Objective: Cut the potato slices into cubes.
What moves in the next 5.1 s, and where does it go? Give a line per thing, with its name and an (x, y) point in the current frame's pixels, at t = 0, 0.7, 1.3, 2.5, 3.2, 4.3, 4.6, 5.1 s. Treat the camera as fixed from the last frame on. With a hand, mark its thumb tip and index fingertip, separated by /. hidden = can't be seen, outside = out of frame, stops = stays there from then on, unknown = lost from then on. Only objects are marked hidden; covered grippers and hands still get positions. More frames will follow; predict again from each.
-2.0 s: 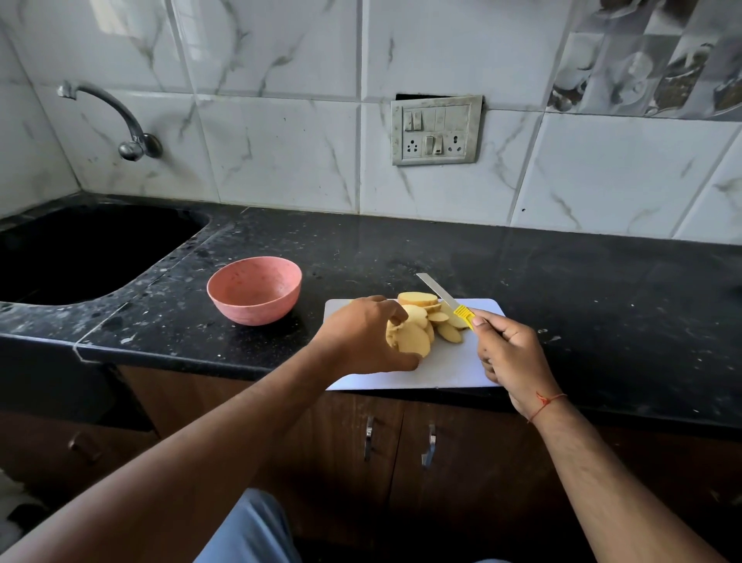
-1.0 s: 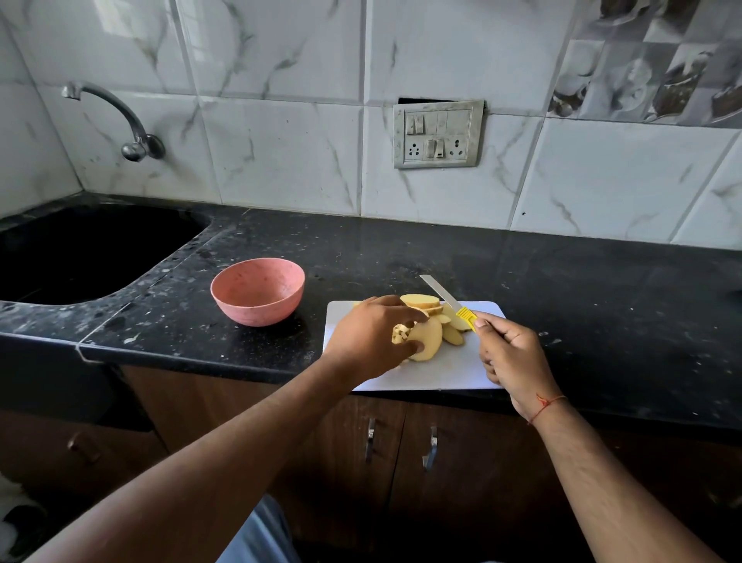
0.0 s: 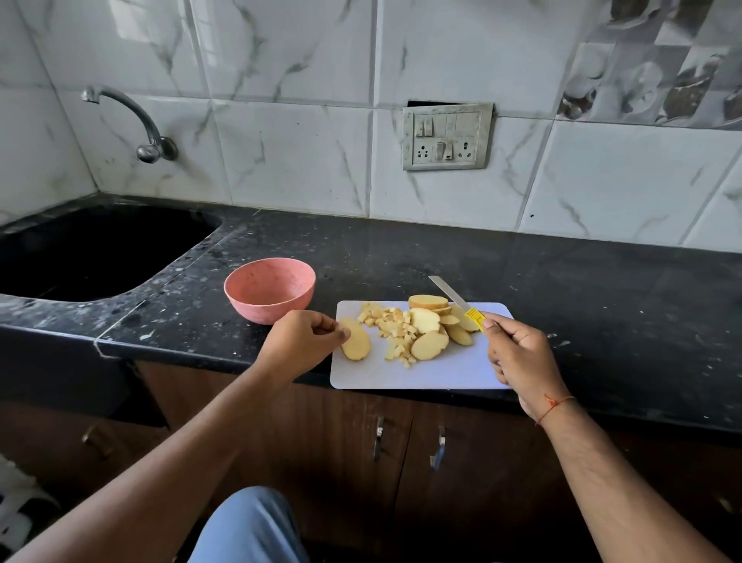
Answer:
yellow-handled knife: (467, 310) (388, 344) (372, 352) (374, 354) (370, 369) (362, 358) (356, 357) (364, 368)
left hand: (349, 329)/(340, 337) (362, 369)/(348, 330) (361, 365)/(349, 332) (356, 367)/(342, 342) (356, 364)/(341, 342) (339, 372)/(344, 355) (338, 373)/(346, 357) (352, 394)/(348, 356)
right hand: (490, 321)/(480, 310) (403, 352)/(395, 337) (385, 364)/(374, 332) (378, 362)/(371, 330) (386, 393)/(373, 346) (368, 367)/(360, 330) (370, 371)/(358, 330) (378, 389)/(364, 342)

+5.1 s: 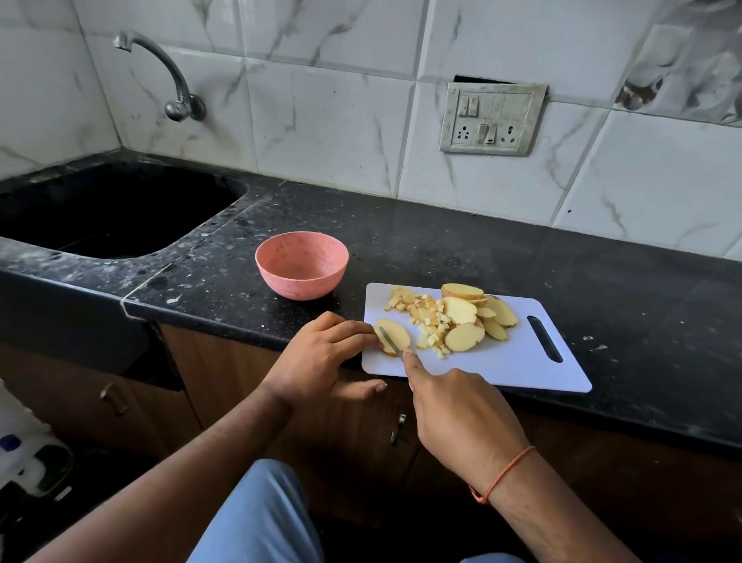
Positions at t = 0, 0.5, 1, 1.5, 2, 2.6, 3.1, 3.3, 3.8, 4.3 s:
yellow-handled knife: (401, 355) (405, 365) (448, 377) (461, 364) (444, 364) (436, 361) (433, 350) (426, 349) (409, 336) (411, 357)
left hand: (383, 379)/(380, 340) (382, 370)/(379, 336) (384, 393)/(381, 339) (386, 350)/(413, 311) (403, 344)/(399, 315) (387, 345)/(391, 328) (390, 347)/(386, 334) (391, 346)/(386, 332) stops
right hand: (415, 378)/(403, 328) (420, 393)/(411, 339) (467, 396)/(450, 354) (479, 377)/(467, 338) (459, 382)/(451, 344) (445, 378)/(441, 340) (441, 369)/(440, 328) (429, 372)/(430, 328) (419, 368)/(418, 319) (415, 386)/(416, 338)

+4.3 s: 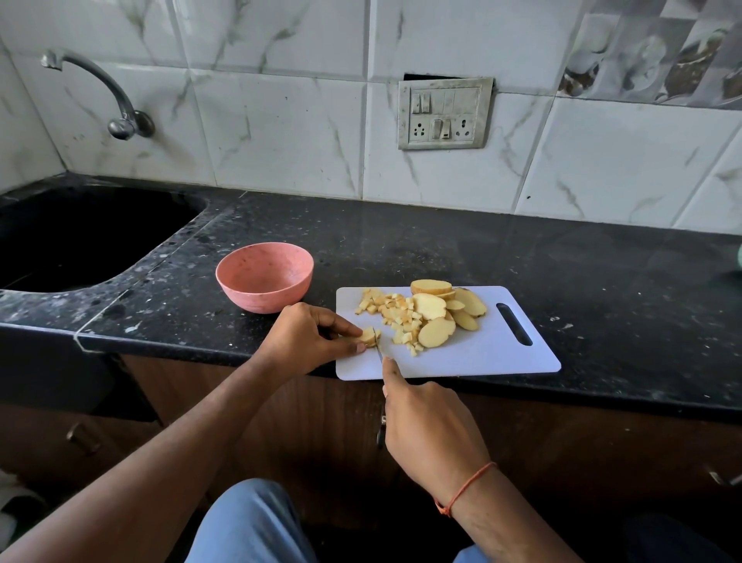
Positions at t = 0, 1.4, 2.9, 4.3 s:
yellow-handled knife: (381, 359) (398, 361) (375, 358) (387, 344)
right hand: (388, 387)/(385, 339) (403, 382)/(406, 332) (389, 398)/(382, 342) (389, 368)/(390, 326)

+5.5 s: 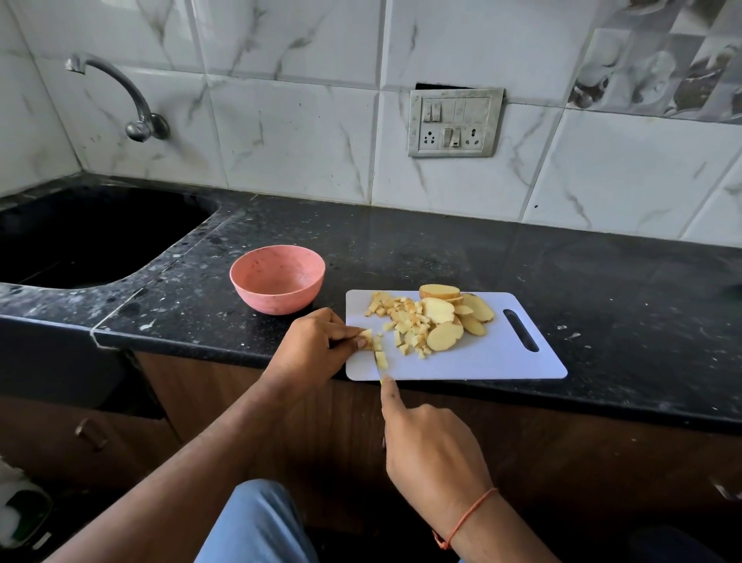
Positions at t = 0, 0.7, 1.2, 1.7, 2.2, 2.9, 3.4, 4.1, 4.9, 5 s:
yellow-handled knife: (380, 371) (419, 361) (394, 368) (398, 352) (380, 353) (377, 372) (414, 373) (397, 365) (404, 370) (404, 363)
right hand: (396, 414)/(387, 359) (434, 371)/(429, 368) (404, 382)/(403, 363) (405, 372)/(407, 357) (391, 374)/(392, 334) (399, 407)/(389, 358) (426, 388)/(420, 358) (401, 380)/(399, 353) (415, 381)/(407, 354) (413, 376)/(408, 341)

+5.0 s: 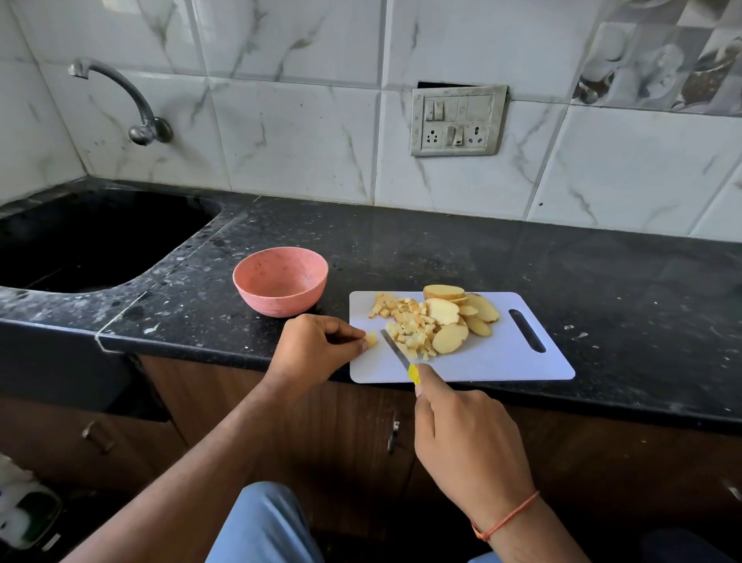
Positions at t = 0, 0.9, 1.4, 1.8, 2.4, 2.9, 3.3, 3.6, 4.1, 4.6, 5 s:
yellow-handled knife: (408, 366) (378, 350) (410, 376) (463, 333) (503, 310) (508, 307) (511, 306) (510, 308) (512, 308) (510, 308) (444, 350)
round potato slice: (370, 340) (369, 339) (372, 341) (371, 340) (397, 317) hidden hidden hidden hidden hidden hidden
oval potato slice: (443, 310) (443, 310) (443, 310) (443, 310) (443, 310) (443, 310) (443, 310) (443, 310) (438, 308) (385, 319) (368, 337)
left hand: (366, 342)/(362, 334) (364, 345)/(363, 338) (365, 344)/(362, 337) (367, 344)/(363, 333) (397, 319)/(399, 312) (400, 292)/(405, 281) (438, 307)/(460, 289) (445, 310)/(465, 296) (440, 308)/(454, 300) (385, 308)/(380, 291) (376, 352)/(362, 313)
right hand: (418, 378)/(412, 343) (392, 367)/(386, 335) (436, 413)/(422, 377) (482, 350)/(472, 322) (525, 325)/(517, 308) (531, 325)/(521, 307) (532, 324)/(523, 308) (533, 325)/(524, 308) (533, 323)/(523, 308) (531, 325)/(521, 310) (462, 364)/(450, 346)

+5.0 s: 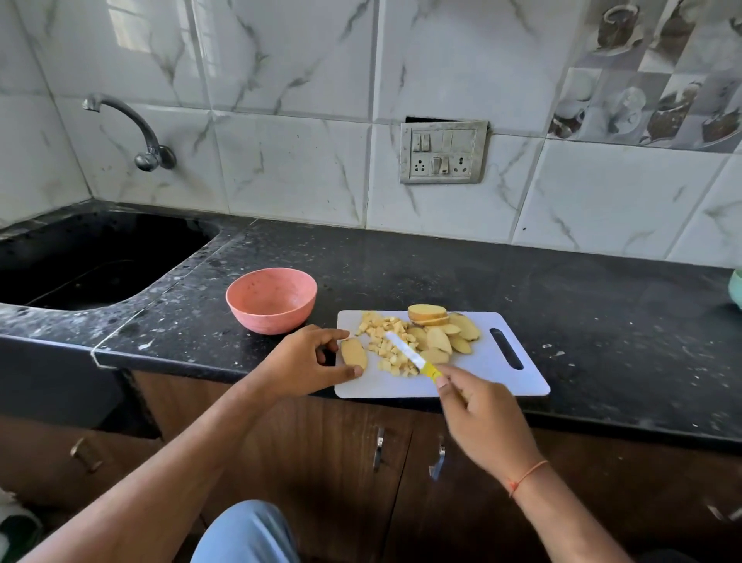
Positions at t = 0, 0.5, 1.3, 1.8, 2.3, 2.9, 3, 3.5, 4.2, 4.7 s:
yellow-handled knife: (423, 366) (408, 382) (368, 359) (372, 377) (393, 388) (363, 360) (362, 359) (384, 403) (364, 363) (363, 368)
left hand: (360, 368)/(348, 331) (358, 376)/(347, 336) (356, 376)/(344, 343) stops
right hand: (439, 378)/(429, 362) (419, 395)/(412, 373) (373, 367)/(370, 347) (382, 395)/(377, 370) (403, 405)/(396, 377) (371, 375)/(366, 358) (371, 375)/(366, 358) (397, 418)/(391, 387) (373, 375)/(366, 353) (374, 382)/(366, 363)

